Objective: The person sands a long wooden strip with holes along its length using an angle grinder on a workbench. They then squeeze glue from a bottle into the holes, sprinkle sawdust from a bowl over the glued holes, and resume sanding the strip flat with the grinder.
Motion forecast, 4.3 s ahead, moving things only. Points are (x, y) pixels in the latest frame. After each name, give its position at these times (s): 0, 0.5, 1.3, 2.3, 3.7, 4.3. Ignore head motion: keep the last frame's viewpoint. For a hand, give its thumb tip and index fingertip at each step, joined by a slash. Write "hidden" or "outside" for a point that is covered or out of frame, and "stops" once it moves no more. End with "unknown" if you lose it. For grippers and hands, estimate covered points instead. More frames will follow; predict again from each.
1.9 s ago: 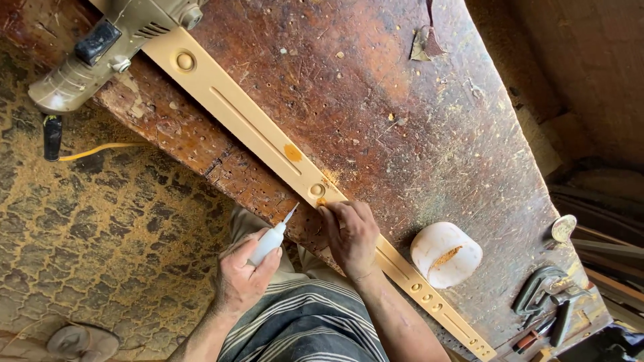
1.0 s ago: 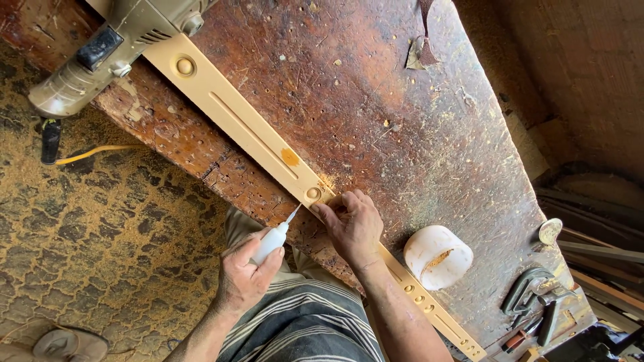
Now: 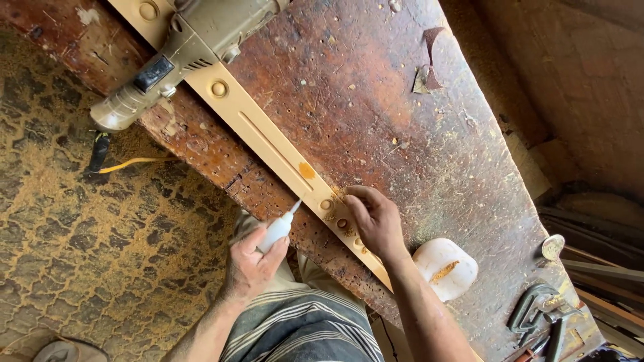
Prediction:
small white glue bottle: (276, 231) (266, 214) (248, 231) (245, 226) (382, 263) (381, 231)
white plastic sawdust bowl: (445, 269) (445, 269) (445, 269) (445, 269) (445, 269) (480, 283)
left hand: (284, 240)/(280, 226) (276, 221)/(273, 209) (255, 237)/(250, 239) (245, 233)/(238, 232) (382, 277)/(388, 252) (386, 245)/(387, 223)
right hand: (350, 200)/(350, 196) (445, 261)/(447, 259) (312, 184)/(316, 179) (290, 178)/(299, 171) (395, 280)/(406, 268) (455, 288)/(462, 275)

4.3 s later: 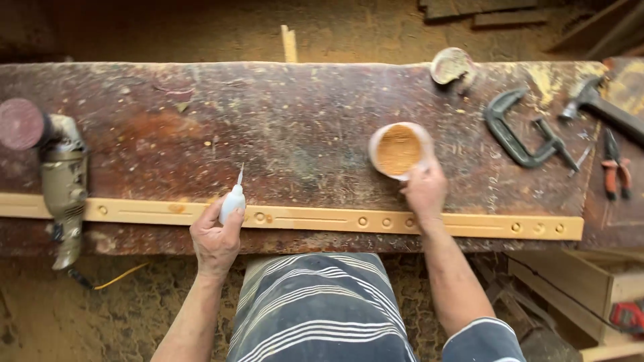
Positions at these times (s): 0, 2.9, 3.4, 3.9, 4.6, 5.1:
small white glue bottle: (232, 204) (399, 184) stops
white plastic sawdust bowl: (401, 151) (398, 177) stops
angle grinder with sanding disc: (62, 181) (290, 307) (332, 358) outside outside outside
left hand: (240, 209)/(234, 194) (257, 346)/(262, 309) outside/(327, 356) outside outside outside
right hand: (411, 169)/(415, 151) outside/(298, 336) outside outside outside outside/(444, 354)

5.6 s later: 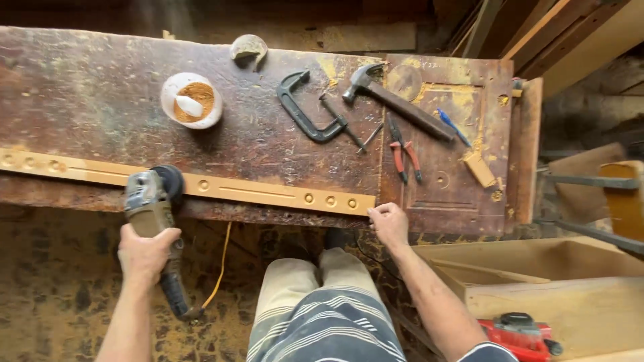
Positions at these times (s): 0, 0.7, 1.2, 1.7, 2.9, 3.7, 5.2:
angle grinder with sanding disc: (153, 221) (187, 280) (237, 269) (246, 243) (344, 240) (285, 236) (317, 248)
long wooden strip with holes: (30, 163) (25, 181) stops
small wooden block: (480, 169) (488, 166) (386, 209) stops
left hand: (175, 230)/(146, 229) (222, 286)/(199, 286) (256, 271)/(231, 265) (266, 254)/(238, 248) (352, 262)/(329, 246) (305, 252)/(277, 242) (325, 269)/(299, 253)
right hand: (370, 210)/(374, 212) (478, 183)/(490, 165) (390, 220)/(391, 201) (395, 221)/(394, 202) (395, 227)/(395, 209) stops

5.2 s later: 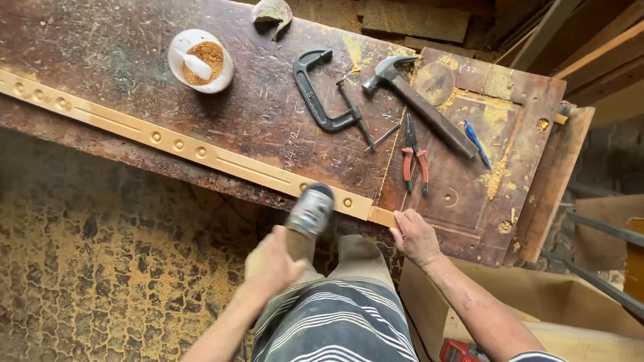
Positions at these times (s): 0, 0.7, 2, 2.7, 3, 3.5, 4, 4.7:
angle grinder with sanding disc: (301, 236) (303, 238) (215, 198) (245, 203) (101, 149) (99, 150) (267, 218) (75, 144)
small wooden block: (384, 217) (384, 214) (392, 217) (397, 212) (410, 214) (409, 209) (410, 213) (414, 213)
left hand: (302, 260)/(282, 236) (306, 264)/(285, 240) (225, 218)/(197, 203) (243, 227)/(224, 204) (111, 169)/(85, 154) (108, 172)/(88, 157) (254, 252)/(249, 217) (85, 163)/(63, 149)
right hand: (393, 232)/(396, 214) (392, 228)/(395, 211) (400, 229)/(404, 211) (403, 222)/(407, 205) (415, 224)/(419, 204) (413, 222)/(417, 204) (414, 222)/(417, 202) (418, 225)/(423, 205)

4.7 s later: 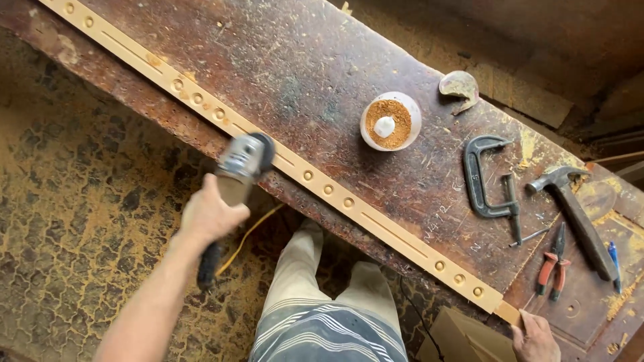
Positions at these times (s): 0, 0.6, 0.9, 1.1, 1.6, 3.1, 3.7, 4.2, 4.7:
angle grinder with sanding disc: (233, 185) (374, 288) (332, 264) (248, 202) (219, 186) (413, 307) (186, 137) (204, 144) (118, 89)
small wooden block: (509, 314) (516, 322) (514, 321) (512, 324) (515, 326) (499, 322) (530, 321) hidden hidden
left hand: (242, 209)/(217, 186) (364, 315)/(350, 279) (324, 290)/(309, 258) (251, 228)/(229, 204) (226, 215)/(205, 190) (392, 338)/(387, 298) (192, 167)/(175, 144) (192, 167)/(184, 136) (117, 110)/(108, 91)
right hand: (512, 327)/(521, 309) (519, 332)/(529, 316) (516, 329)/(526, 315) (513, 331)/(523, 316) (517, 332)/(526, 318) (505, 334)/(513, 316) (523, 309)/(532, 293) (301, 178)/(323, 145) (305, 184)/(326, 150)

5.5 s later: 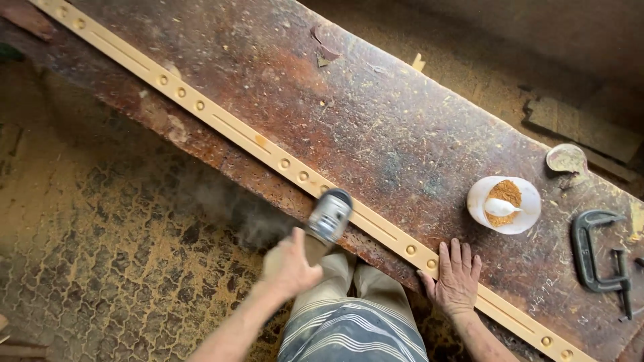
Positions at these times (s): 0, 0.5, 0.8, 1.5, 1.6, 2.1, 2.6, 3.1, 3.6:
angle grinder with sanding disc: (318, 240) (298, 219) (201, 158) (282, 220) (300, 230) (269, 209) (240, 191) (365, 270) (292, 209)
left hand: (314, 266)/(298, 237) (294, 242)/(275, 208) (210, 182)/(186, 161) (283, 242)/(265, 213) (296, 252)/(281, 222) (273, 235)/(254, 205) (250, 216)/(224, 188) (358, 291)/(348, 256) (288, 231)/(270, 201)
right hand: (421, 275)/(443, 244) (416, 275)/(440, 244) (418, 276)/(442, 246) (420, 274)/(444, 244) (420, 274)/(444, 244) (420, 275)/(443, 245) (420, 277)/(444, 247) (428, 285)/(456, 258) (447, 287)/(463, 267)

